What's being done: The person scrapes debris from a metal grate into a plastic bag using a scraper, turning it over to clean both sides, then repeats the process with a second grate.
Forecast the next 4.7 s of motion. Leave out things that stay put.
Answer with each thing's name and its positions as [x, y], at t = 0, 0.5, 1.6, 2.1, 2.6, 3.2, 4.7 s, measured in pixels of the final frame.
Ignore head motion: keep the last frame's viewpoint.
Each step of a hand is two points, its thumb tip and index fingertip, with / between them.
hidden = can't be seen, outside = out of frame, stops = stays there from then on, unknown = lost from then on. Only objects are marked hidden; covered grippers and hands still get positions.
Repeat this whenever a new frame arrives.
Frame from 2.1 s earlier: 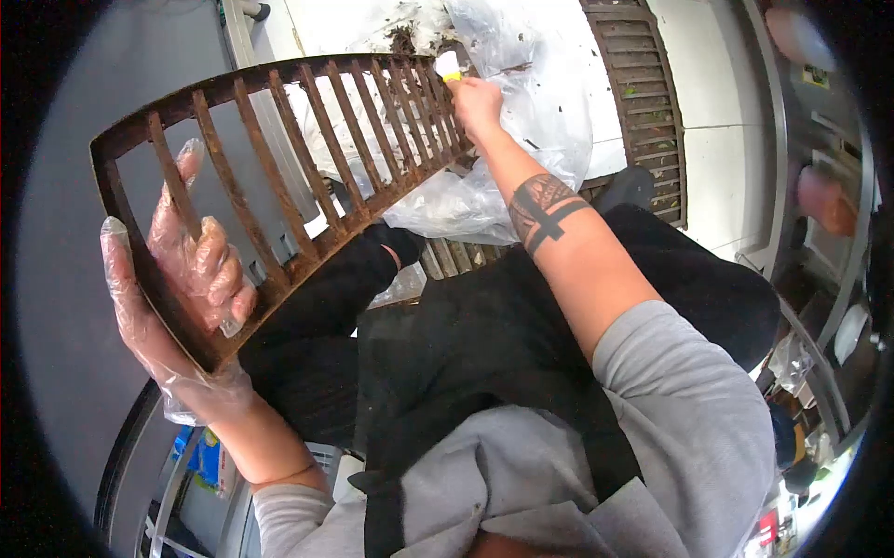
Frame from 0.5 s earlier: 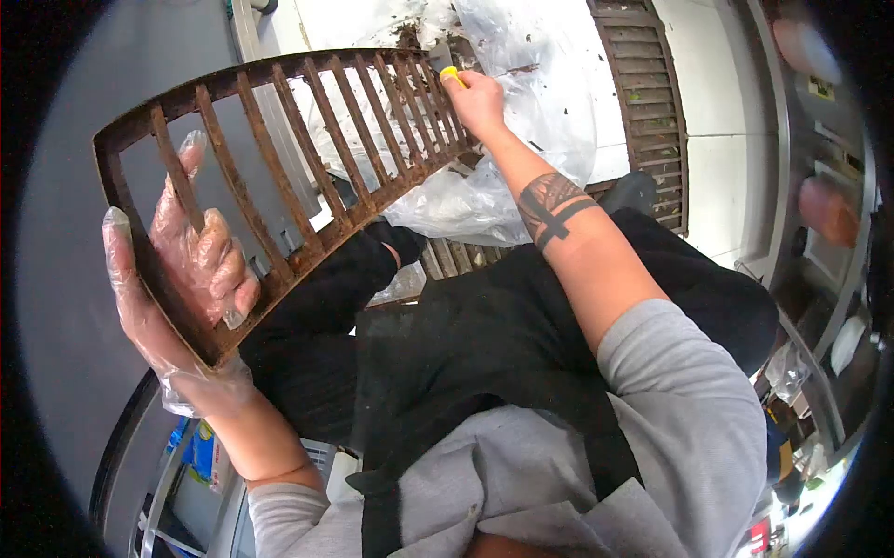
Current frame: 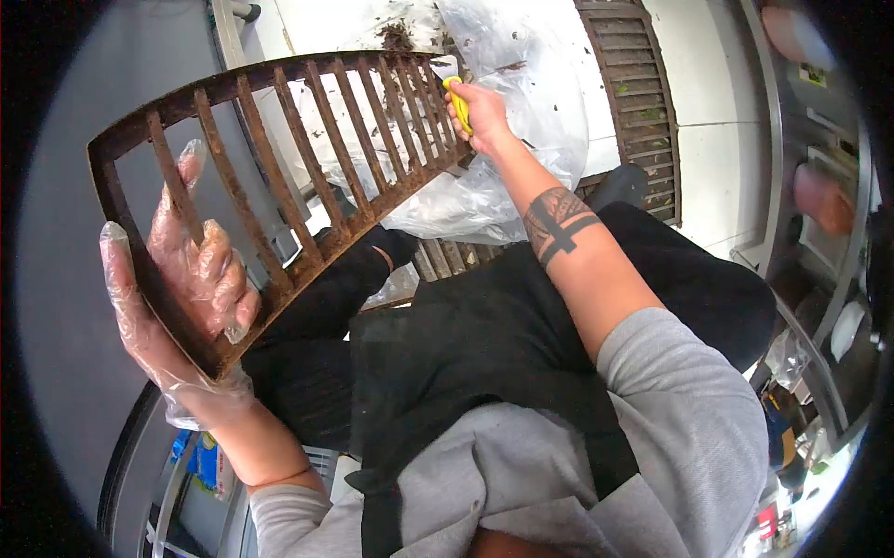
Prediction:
rusty metal drain grate: [327, 142] [302, 178] [290, 173] [298, 173] [292, 169] [284, 181] [315, 146]
yellow-handled scraper: [453, 84] [462, 101] [443, 93] [443, 87] [450, 72] [442, 92] [433, 76]
left hand: [114, 226]/[192, 159] [102, 236]/[190, 169] stops
right hand: [454, 82]/[450, 97] [457, 106]/[455, 109] [442, 99]/[448, 104] [443, 89]/[438, 96] [446, 77]/[456, 78] [439, 99]/[444, 109] [430, 83]/[436, 83]

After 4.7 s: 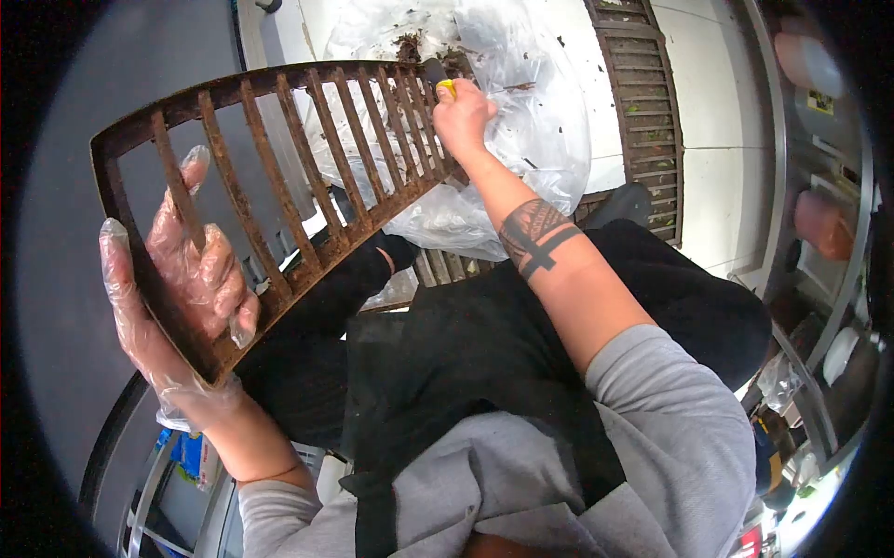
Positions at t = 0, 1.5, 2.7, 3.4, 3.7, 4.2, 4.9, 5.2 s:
rusty metal drain grate: [326, 151] [289, 188] [293, 182] [310, 173] [315, 169] [302, 180] stops
yellow-handled scraper: [444, 85] [434, 91] [455, 71] [438, 76] [433, 83] [431, 91] [415, 85] [413, 87]
right hand: [441, 91]/[447, 93] [433, 96]/[441, 106] [461, 81]/[463, 73] [439, 86]/[449, 84] [432, 92]/[437, 96] [429, 100]/[435, 114] [414, 93]/[420, 102] [410, 94]/[419, 100]

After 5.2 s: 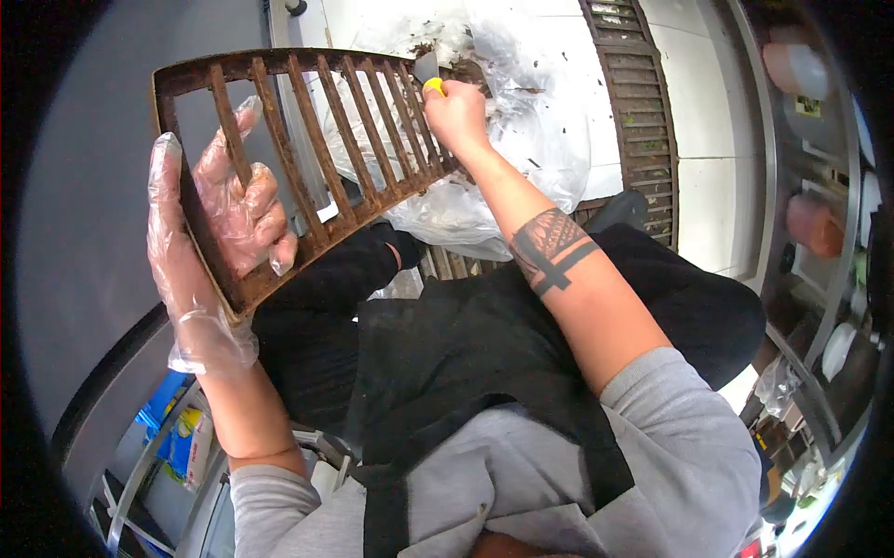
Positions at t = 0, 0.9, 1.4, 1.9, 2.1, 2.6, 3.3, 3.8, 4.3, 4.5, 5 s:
rusty metal drain grate: [344, 133] [348, 120] [345, 122] [338, 128] [339, 129] [337, 134] [364, 116] stops
yellow-handled scraper: [433, 85] [451, 68] [439, 58] [439, 71] [442, 57] [431, 72] [439, 74] [460, 78] [460, 93] [473, 81] [463, 84]
right hand: [431, 91]/[438, 98] [451, 76]/[450, 70] [452, 67]/[447, 62] [463, 76]/[455, 70] [466, 70]/[460, 62] [437, 86]/[443, 83] [441, 83]/[447, 88] [456, 87]/[463, 88] [476, 99]/[479, 99] [477, 91]/[481, 95] [465, 94]/[475, 94]

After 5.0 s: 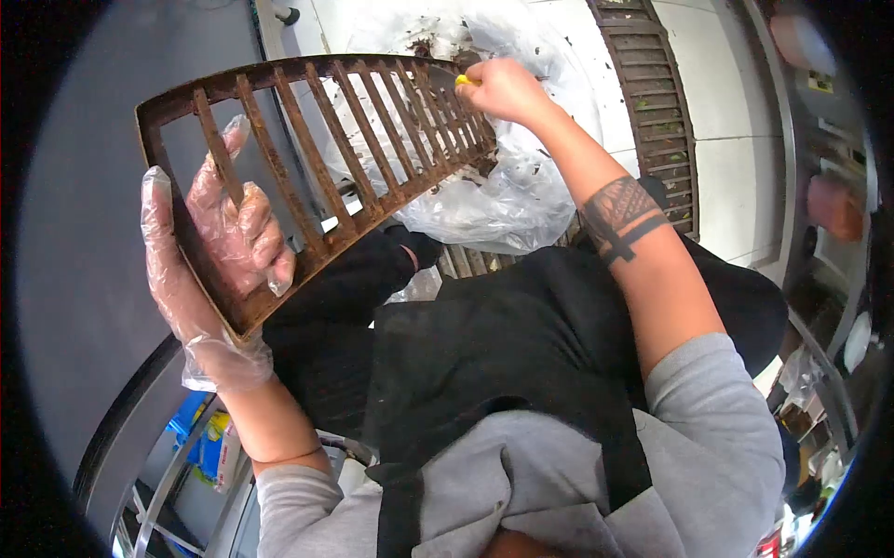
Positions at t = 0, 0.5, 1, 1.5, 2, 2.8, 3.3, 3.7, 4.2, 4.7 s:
rusty metal drain grate: [346, 137] [347, 134] [339, 136] [330, 139] [314, 143] [296, 172] [286, 223] [321, 220] [370, 172] [388, 145]
yellow-handled scraper: [462, 81] [470, 123] [424, 73] [418, 70] [400, 74] [367, 67] [416, 104] [469, 185] [447, 130] [481, 103]
left hand: [154, 178]/[249, 130] [153, 180]/[247, 134] [157, 178]/[242, 131] [150, 180]/[249, 130] [149, 184]/[248, 131] [145, 183]/[246, 135] [148, 194]/[246, 147] [153, 151]/[276, 126] [174, 78]/[333, 68] [188, 21]/[365, 28]
right hand: [465, 91]/[476, 89] [468, 129]/[474, 127] [421, 78]/[433, 89] [415, 76]/[426, 89] [399, 83]/[408, 80] [371, 79]/[389, 76] [428, 122]/[442, 113] [485, 224]/[479, 196] [480, 176]/[492, 165] [528, 141]/[505, 103]

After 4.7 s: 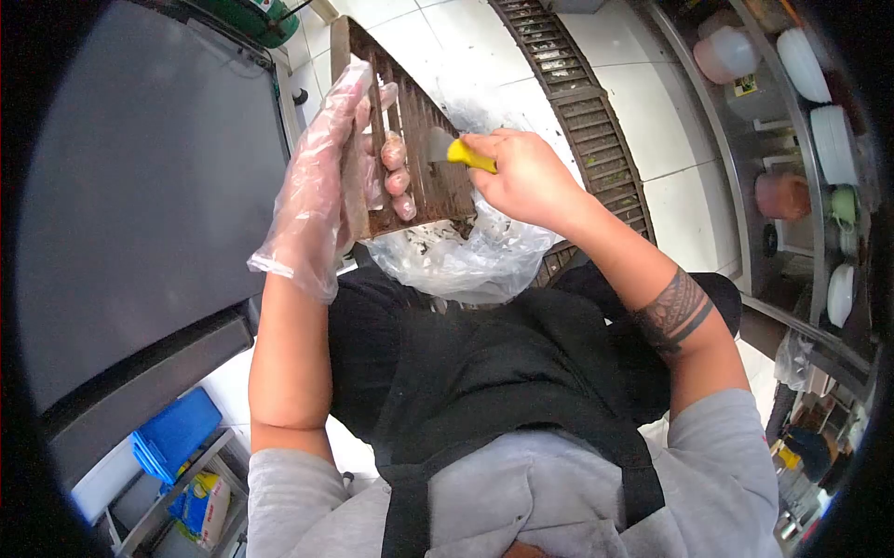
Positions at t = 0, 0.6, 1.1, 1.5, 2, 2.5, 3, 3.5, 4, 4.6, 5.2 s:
rusty metal drain grate: [416, 153] [435, 150] [441, 149] [436, 163] [439, 153] [441, 153] [432, 154] [444, 160] [439, 145] [431, 150] [434, 181]
yellow-handled scraper: [458, 151] [444, 122] [465, 184] [451, 144] [461, 107] [461, 86] [481, 157] [469, 117] [460, 115] [498, 86] [597, 208]
left hand: [350, 73]/[402, 100] [385, 66]/[423, 96] [378, 70]/[417, 97] [367, 78]/[414, 100] [363, 76]/[412, 96] [363, 73]/[407, 96] [362, 73]/[408, 95] [363, 74]/[414, 96] [348, 72]/[406, 95] [338, 78]/[395, 98] [324, 104]/[375, 122]
right hand: [488, 171]/[473, 151] [462, 155]/[465, 145] [493, 186]/[481, 169] [477, 159]/[463, 147] [476, 115]/[475, 104] [476, 93]/[478, 88] [493, 156]/[497, 158] [468, 132]/[477, 123] [457, 134]/[469, 122] [503, 103]/[501, 99] [607, 206]/[614, 199]

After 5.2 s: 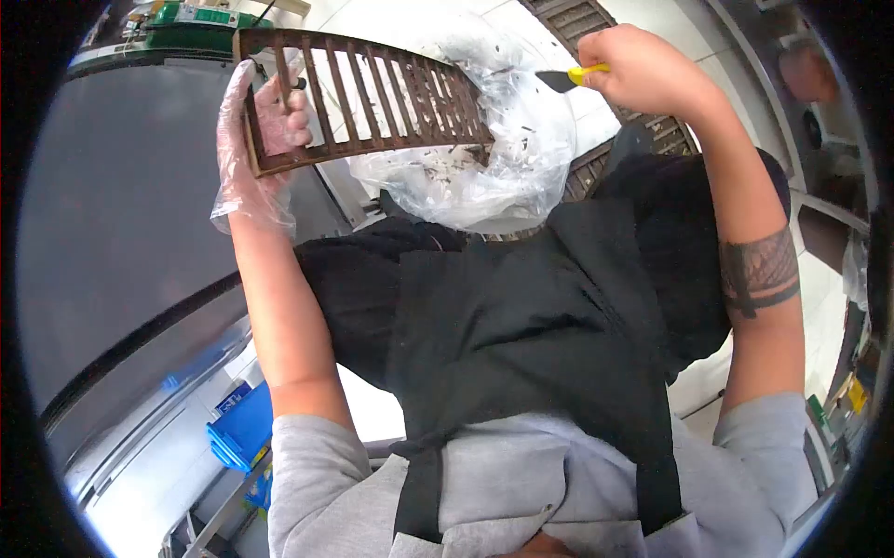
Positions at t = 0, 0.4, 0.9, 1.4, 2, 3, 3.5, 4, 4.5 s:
rusty metal drain grate: [380, 98] [354, 125] [329, 130] stops
yellow-handled scraper: [577, 77] [585, 84] [493, 123] [467, 150] [448, 110] [439, 101] [446, 94] [461, 136] [449, 88]
left hand: [246, 72]/[303, 68] [209, 120]/[264, 104] [201, 131]/[255, 113] [211, 138]/[252, 133] [209, 149]/[247, 146] [199, 158]/[248, 155] [207, 155]/[248, 151] stops
right hand: [586, 70]/[596, 63] [597, 84]/[606, 77] [505, 128]/[506, 125] [463, 155]/[471, 161] [449, 120]/[453, 124] [438, 105]/[444, 111] [454, 93]/[445, 99] [461, 136]/[467, 141] [452, 96]/[448, 101]

